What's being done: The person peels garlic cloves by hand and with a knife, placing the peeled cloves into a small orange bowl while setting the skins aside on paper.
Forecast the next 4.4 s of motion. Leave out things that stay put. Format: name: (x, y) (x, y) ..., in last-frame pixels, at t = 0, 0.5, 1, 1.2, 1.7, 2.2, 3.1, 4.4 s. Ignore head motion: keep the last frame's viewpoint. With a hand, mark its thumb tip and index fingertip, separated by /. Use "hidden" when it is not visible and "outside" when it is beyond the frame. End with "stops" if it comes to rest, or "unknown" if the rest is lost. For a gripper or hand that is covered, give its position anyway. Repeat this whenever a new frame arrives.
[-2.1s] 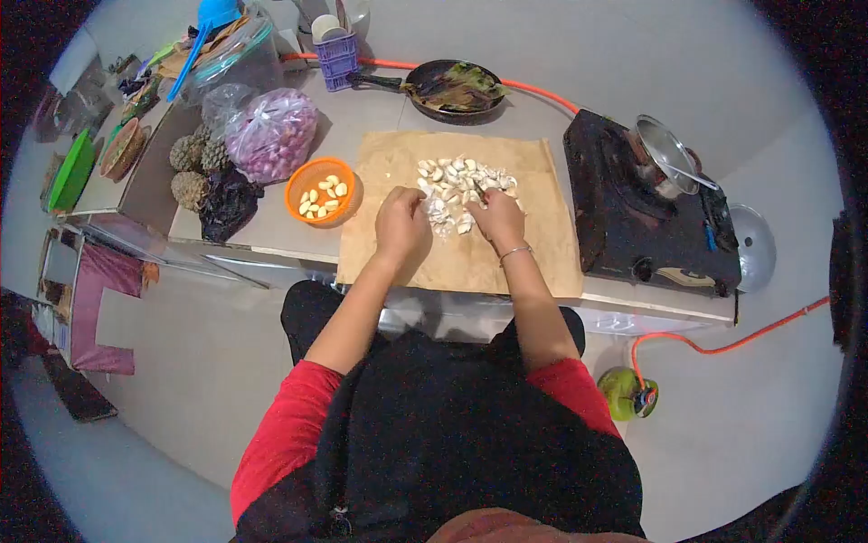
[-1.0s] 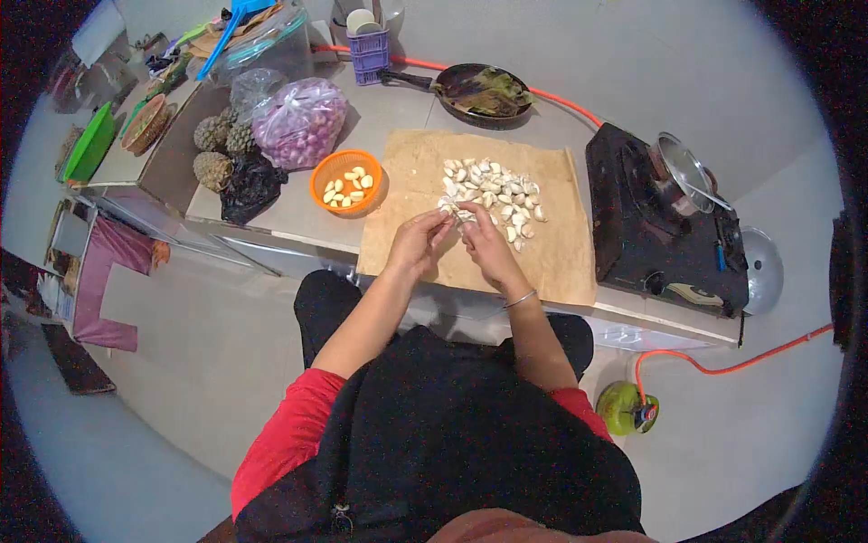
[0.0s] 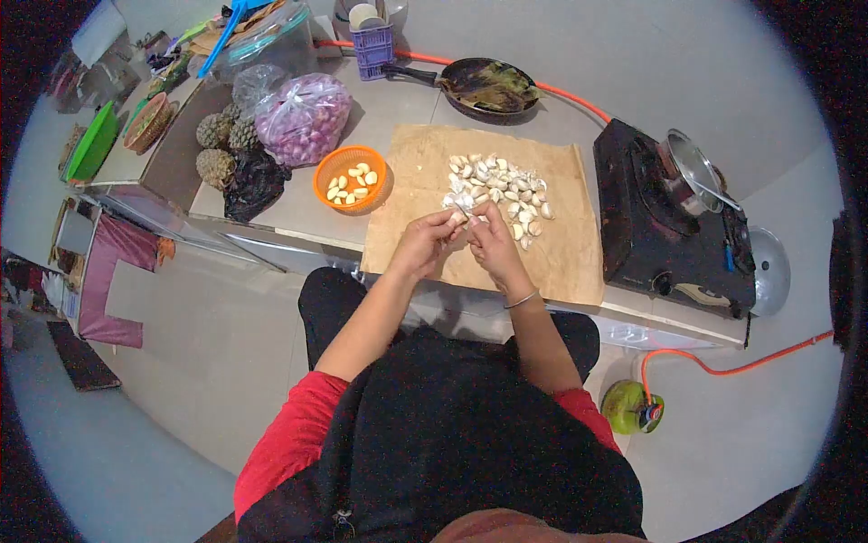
small paring knife: (468, 217) (465, 221) (473, 195) (461, 214) (463, 222) (469, 214) (469, 211) (461, 223)
garlic clove: (457, 217) (455, 223) (445, 210) (442, 208) (446, 216) (445, 213) (442, 216) (448, 212)
left hand: (453, 221)/(461, 213) (447, 221)/(457, 222) (432, 210)/(442, 205) (429, 208)/(440, 203) (435, 215)/(446, 211) (437, 215)/(448, 207) (442, 220)/(447, 203) (446, 218)/(446, 209)
right hand: (472, 221)/(470, 219) (469, 225)/(467, 225) (480, 203)/(483, 193) (466, 222)/(457, 209) (470, 225)/(455, 217) (477, 219)/(471, 206) (475, 217)/(473, 207) (468, 226)/(456, 217)

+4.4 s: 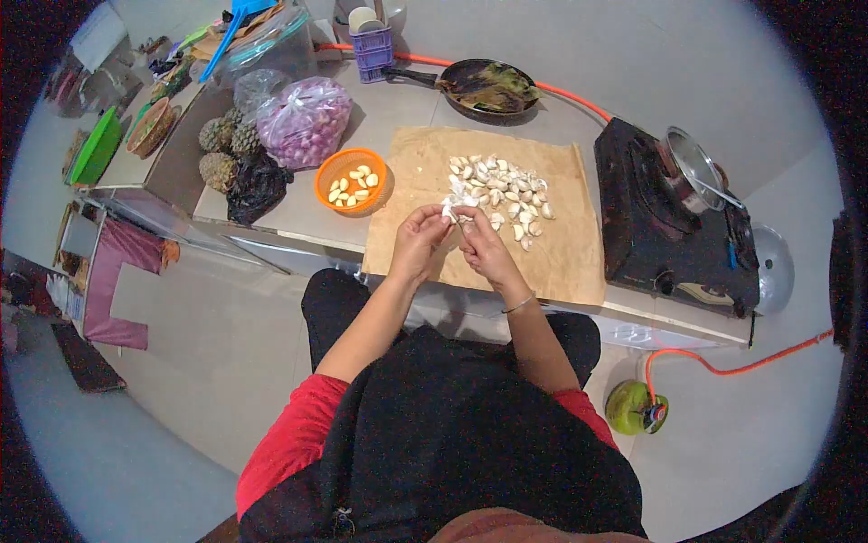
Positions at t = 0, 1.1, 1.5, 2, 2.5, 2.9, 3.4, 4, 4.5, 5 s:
small paring knife: (460, 224) (463, 229) (479, 209) (467, 249) (468, 221) (462, 228) (462, 242) (476, 259) (472, 220) (476, 256)
right hand: (467, 227)/(455, 218) (468, 230)/(453, 222) (483, 220)/(478, 210) (462, 225)/(453, 215) (473, 219)/(461, 211) (465, 229)/(456, 217) (462, 231)/(449, 221) (473, 232)/(459, 223) (476, 221)/(473, 206) (470, 229)/(454, 219)

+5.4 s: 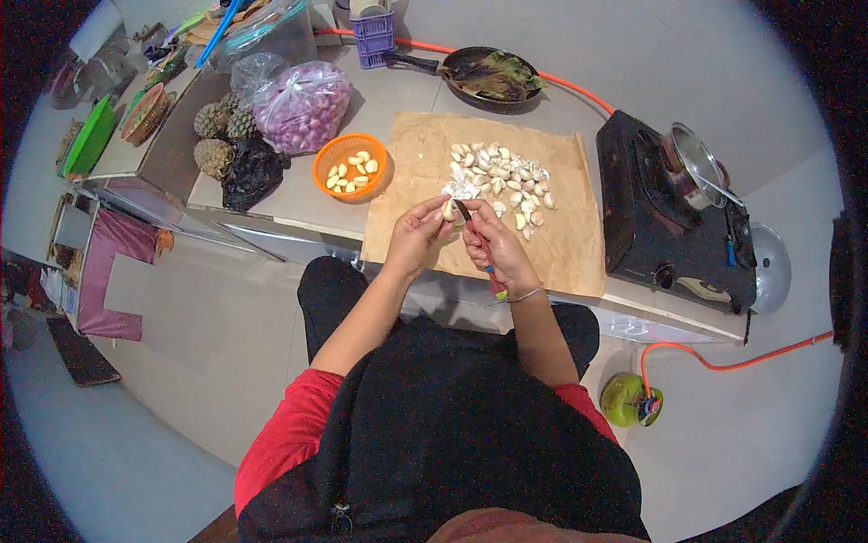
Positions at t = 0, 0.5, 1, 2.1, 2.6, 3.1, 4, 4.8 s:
small paring knife: (480, 244) (466, 218) (500, 192) (465, 214) (460, 209) (456, 210) (461, 216) (453, 215)
garlic clove: (449, 209) (429, 198) hidden hidden hidden hidden hidden hidden
left hand: (442, 216)/(448, 201) (432, 204)/(431, 190) (431, 184)/(430, 174) (448, 205)/(457, 204) (451, 210)/(458, 208) (445, 211)/(456, 212) (435, 210)/(445, 199) (441, 213)/(439, 200)
right hand: (474, 216)/(462, 209) (468, 224)/(468, 210) (499, 206)/(506, 200) (474, 222)/(464, 207) (470, 217)/(467, 209) (468, 217)/(471, 210) (468, 216)/(451, 209) (457, 217)/(449, 206)

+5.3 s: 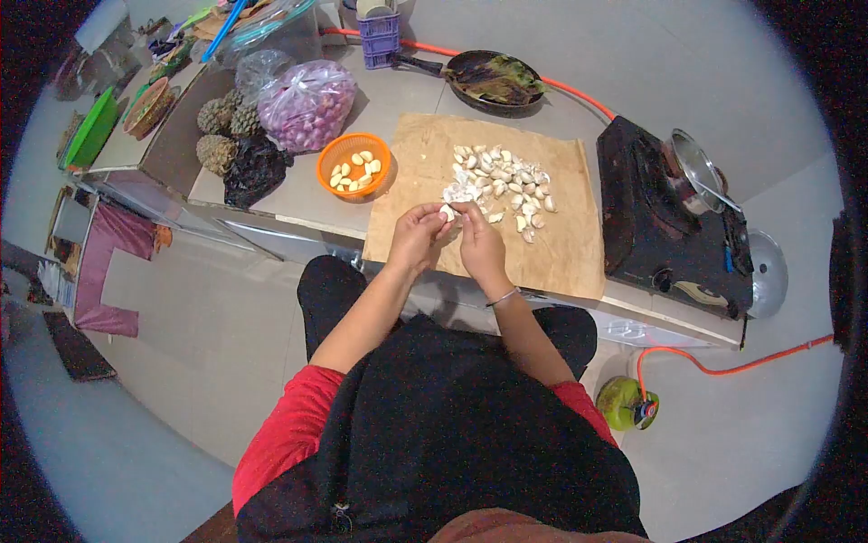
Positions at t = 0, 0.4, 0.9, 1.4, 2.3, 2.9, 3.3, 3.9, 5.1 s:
small paring knife: (460, 216) (474, 201) (472, 238) (476, 210) (453, 202) (468, 209) (459, 218) (465, 211) (460, 216)
left hand: (442, 216)/(444, 207) (446, 211)/(442, 204) (442, 212)/(441, 203) (447, 217)/(448, 210) (442, 213)/(449, 210) (431, 205)/(439, 202) stops

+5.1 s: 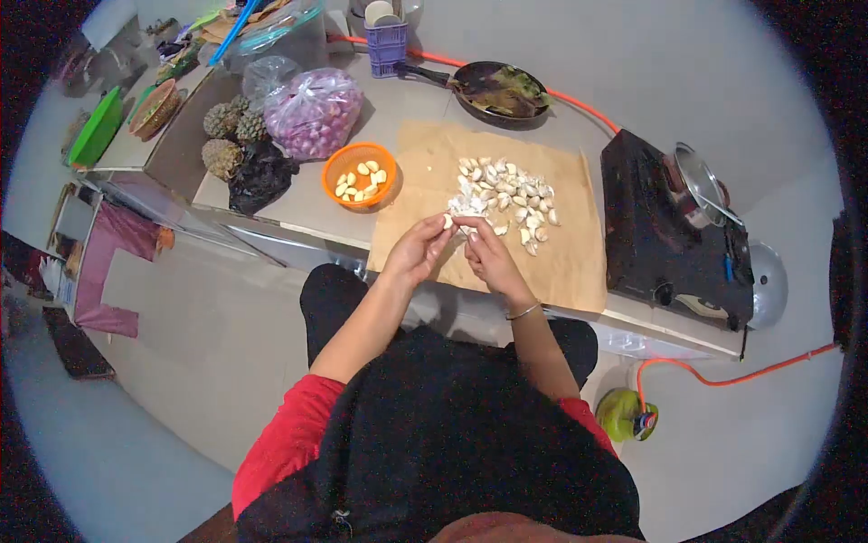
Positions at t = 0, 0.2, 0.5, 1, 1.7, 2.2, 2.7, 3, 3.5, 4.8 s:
small paring knife: (465, 229) (462, 233) (468, 231) (472, 229) (478, 254) (482, 261) (479, 225) (476, 230) (483, 261) (489, 263)
right hand: (470, 237)/(457, 223) (468, 238)/(452, 225) (476, 233)/(459, 224) (479, 231)/(462, 222) (473, 230)/(457, 223) (478, 231)/(461, 222) (484, 226)/(472, 215) (474, 231)/(469, 215) (476, 236)/(461, 224) (486, 232)/(473, 222)

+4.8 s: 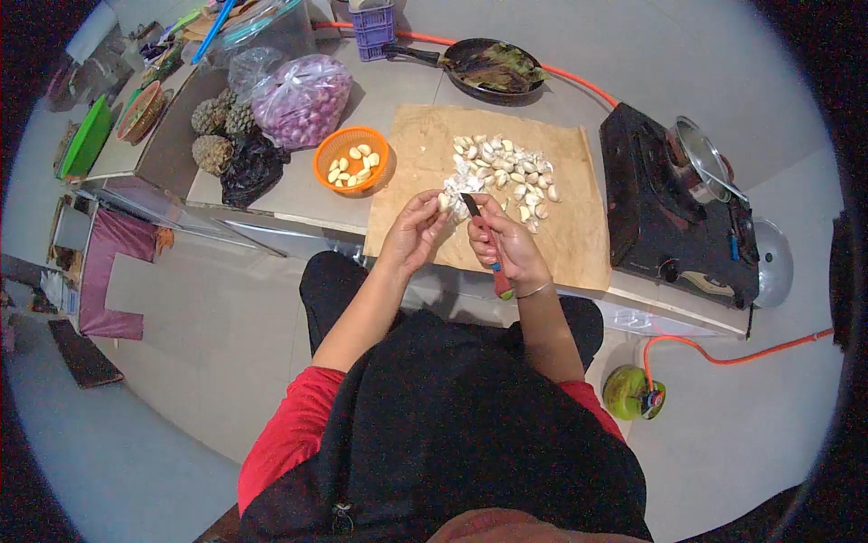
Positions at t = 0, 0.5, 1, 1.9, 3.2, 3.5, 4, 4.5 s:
small paring knife: (487, 243) (484, 240) (482, 203) (474, 207) (491, 199) (529, 204) (494, 210) (479, 210)
garlic clove: hidden hidden hidden hidden hidden (524, 212) (482, 204) (468, 204)
left hand: (433, 204)/(436, 193) (433, 205)/(439, 192) (424, 204)/(433, 194) (422, 198)/(434, 195) (440, 199)/(433, 176) (463, 205)/(462, 188) (474, 204)/(479, 195) (460, 209)/(466, 203)
right hand: (483, 211)/(469, 201) (476, 210)/(459, 202) (486, 204)/(475, 193) (478, 208)/(474, 199) (493, 215)/(499, 210) (526, 217)/(535, 213) (485, 211)/(485, 199) (485, 214)/(477, 195)

